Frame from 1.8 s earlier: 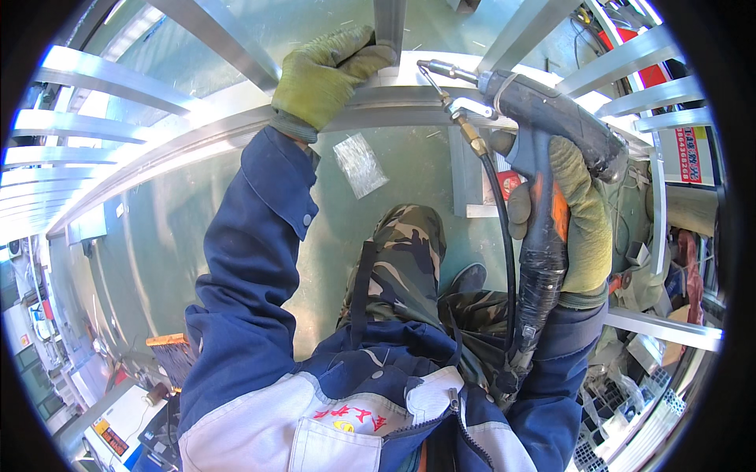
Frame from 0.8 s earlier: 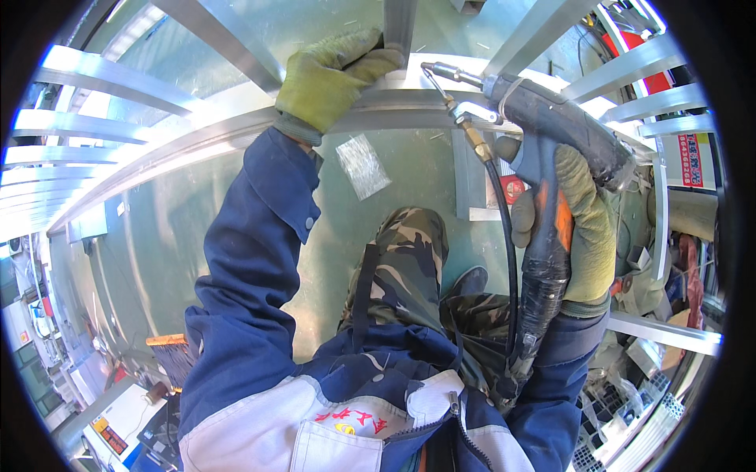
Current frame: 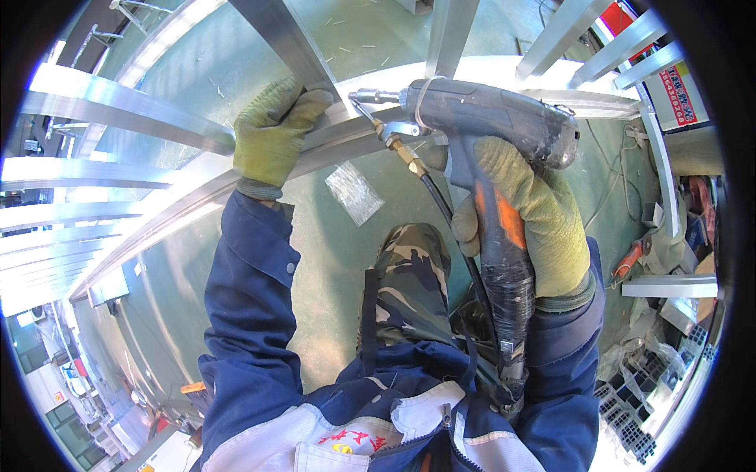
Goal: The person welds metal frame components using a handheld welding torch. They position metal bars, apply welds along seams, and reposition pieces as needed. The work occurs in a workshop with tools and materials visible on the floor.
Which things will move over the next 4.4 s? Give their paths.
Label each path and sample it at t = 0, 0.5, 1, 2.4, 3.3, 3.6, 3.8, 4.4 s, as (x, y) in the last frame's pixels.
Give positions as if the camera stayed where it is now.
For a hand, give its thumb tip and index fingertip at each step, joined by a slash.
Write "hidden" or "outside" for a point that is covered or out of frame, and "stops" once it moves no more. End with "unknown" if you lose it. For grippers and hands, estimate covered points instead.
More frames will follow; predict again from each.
handheld welding torch: (478, 130) (473, 127) (471, 127) (470, 143) (528, 188) (530, 186) (522, 183) (409, 276)
left hand: (317, 101)/(312, 86) (319, 102)/(315, 86) (318, 100)/(313, 84) (318, 99)/(308, 80) (304, 86)/(309, 68) (285, 85)/(307, 74) (270, 84)/(300, 75) (446, 391)/(459, 366)
right hand: (498, 150)/(468, 145) (496, 145)/(462, 142) (488, 150)/(456, 139) (495, 158)/(460, 140) (545, 211)/(509, 164) (557, 232)/(508, 169) (560, 218)/(506, 171) (389, 356)/(394, 279)

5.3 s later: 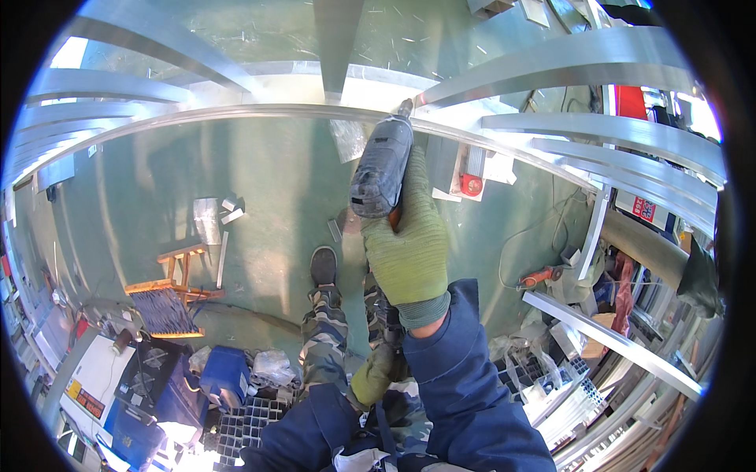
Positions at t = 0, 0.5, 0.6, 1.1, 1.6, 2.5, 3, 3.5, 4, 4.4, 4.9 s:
handheld welding torch: (383, 171) (368, 170) (370, 169) (362, 164) (355, 156) (357, 164) (362, 178) (508, 244) (551, 233) (553, 220) (559, 214)
left hand: (382, 347)/(403, 359) (369, 340)/(395, 328) (369, 337)/(396, 329) (363, 332)/(392, 333) (353, 330)/(388, 330) (354, 344)/(383, 325) (356, 355)/(388, 347) (416, 355)/(419, 337) (471, 106)/(480, 85) (467, 105)/(470, 94) (471, 107)/(470, 96)
right hand: (375, 202)/(415, 147) (354, 201)/(408, 149) (356, 201)/(411, 150) (349, 201)/(402, 143) (345, 195)/(402, 136) (347, 204)/(407, 145) (351, 216)/(406, 158) (474, 265)/(480, 251) (543, 246)/(532, 228) (550, 236)/(531, 228) (563, 227)/(535, 222)

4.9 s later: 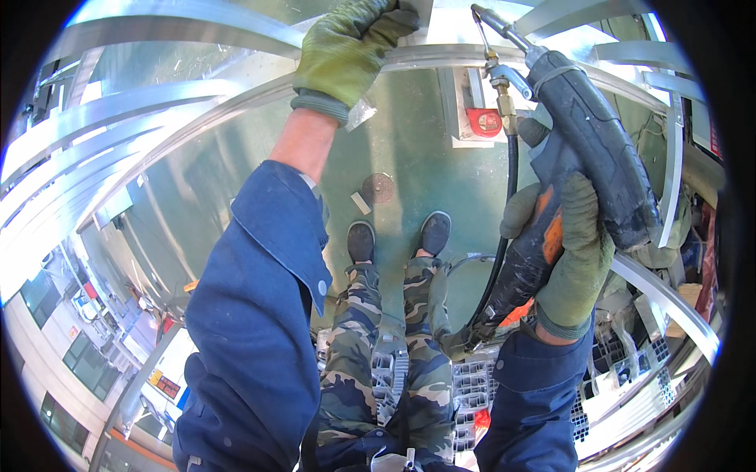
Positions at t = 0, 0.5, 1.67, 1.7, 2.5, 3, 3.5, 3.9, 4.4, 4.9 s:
handheld welding torch: (579, 142) (583, 135) (565, 131) (563, 131) (551, 117) (541, 112) (540, 110) (540, 111) (541, 116) (540, 128)
left hand: (403, 19)/(402, 7) (364, 13)/(382, 6) (375, 13)/(393, 10) (375, 14)/(393, 9) (371, 24)/(376, 9) (376, 26)/(382, 12) (376, 25)/(383, 11) (375, 31)/(369, 9) (376, 25)/(373, 10) (371, 27)/(378, 13)
right hand: (584, 168)/(541, 164) (590, 163)/(548, 161) (580, 160)/(538, 142) (576, 162)/(537, 142) (567, 145)/(533, 128) (546, 140)/(520, 127) (547, 136)/(517, 122) (544, 137)/(521, 106) (543, 142)/(514, 111) (532, 154)/(511, 132)

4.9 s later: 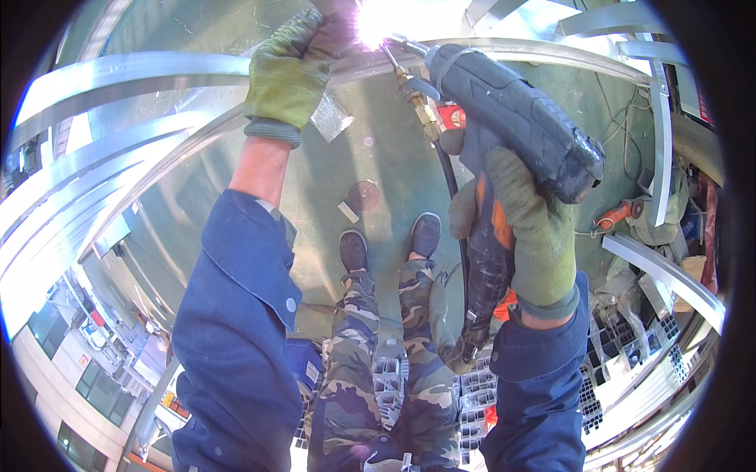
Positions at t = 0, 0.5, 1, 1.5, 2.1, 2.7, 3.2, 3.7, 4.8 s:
handheld welding torch: (501, 120) (512, 142) (451, 200) (348, 148) (348, 150) (319, 143) (324, 150) (339, 157) (342, 243)
left hand: (327, 39)/(332, 24) (325, 40)/(331, 24) (361, 206)/(354, 159) (400, 347)/(408, 324) (411, 353)/(424, 335) (406, 372)/(419, 346) (407, 385)/(424, 360) (410, 381)/(426, 359) (325, 297)/(324, 267)
right hand: (493, 150)/(472, 129) (505, 166)/(476, 150) (403, 254)/(416, 225) (314, 204)/(356, 106) (314, 200)/(352, 103) (314, 192)/(348, 102) (311, 204)/(348, 106) (320, 213)/(346, 105) (319, 292)/(331, 252)

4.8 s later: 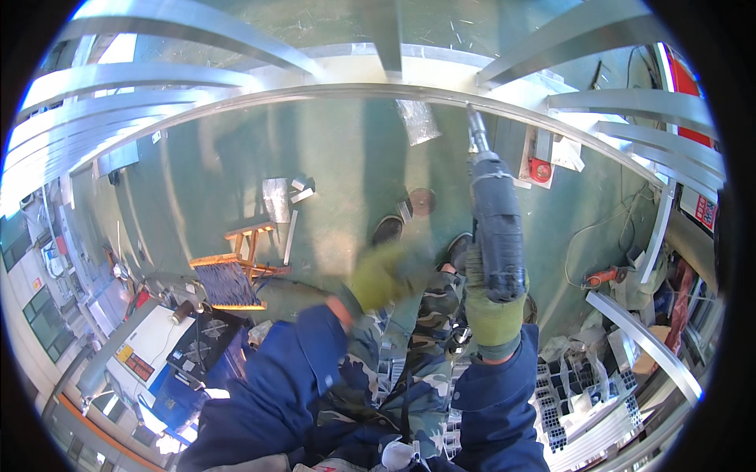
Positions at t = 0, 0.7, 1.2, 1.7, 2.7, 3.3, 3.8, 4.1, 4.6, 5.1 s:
handheld welding torch: (496, 230) (435, 215) (447, 211) (513, 234) (536, 211) (520, 182) (508, 148) (501, 152) (500, 160) (488, 148)
left hand: (420, 277)/(420, 250) (379, 74)/(382, 56) (387, 69)/(386, 52) (398, 54)/(393, 35) (400, 56)/(395, 36) (404, 58)/(399, 37) (394, 59)/(390, 43) (375, 71)/(374, 61) (381, 73)/(382, 64) (381, 78)/(382, 66)
right hand: (459, 264)/(481, 235) (422, 235)/(441, 197) (434, 239)/(448, 189) (487, 256)/(489, 248) (545, 241)/(541, 196) (536, 211)/(520, 172) (523, 172)/(491, 148) (521, 171)/(485, 162) (520, 179)/(485, 163) (495, 164)/(468, 163)

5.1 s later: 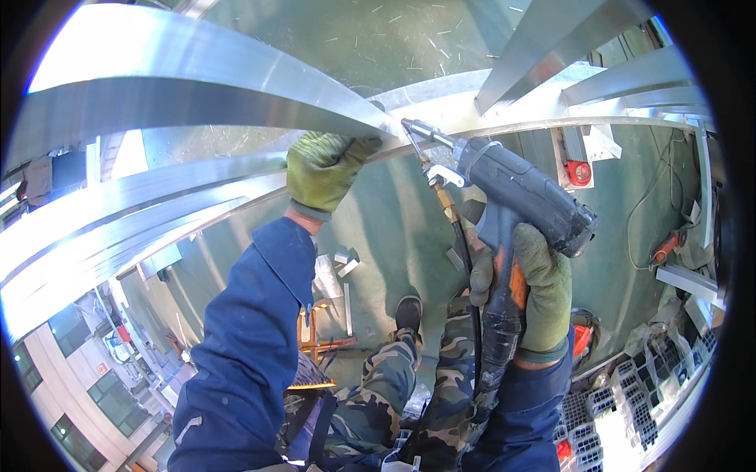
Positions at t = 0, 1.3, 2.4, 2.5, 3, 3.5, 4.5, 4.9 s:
handheld welding torch: (514, 198) (504, 207) (529, 257) (527, 267) (505, 283) (469, 261) (503, 244) (506, 249)
wooden folding stool: (312, 352) (312, 352) (312, 352) (312, 352) (312, 352) (302, 341) (396, 315) (407, 320)
left hand: (373, 143)/(369, 129) (378, 142)/(371, 133) (361, 121)/(363, 111) (366, 124)/(369, 113) (283, 337)/(272, 320) (271, 361)/(267, 343) (323, 289)/(316, 280) (340, 267)/(333, 260)
right hand: (527, 222)/(496, 222) (499, 232)/(490, 206) (537, 277)/(509, 263) (532, 287)/(519, 255) (503, 310)/(492, 297) (465, 273)/(460, 264) (503, 258)/(506, 240) (497, 260)/(501, 242)

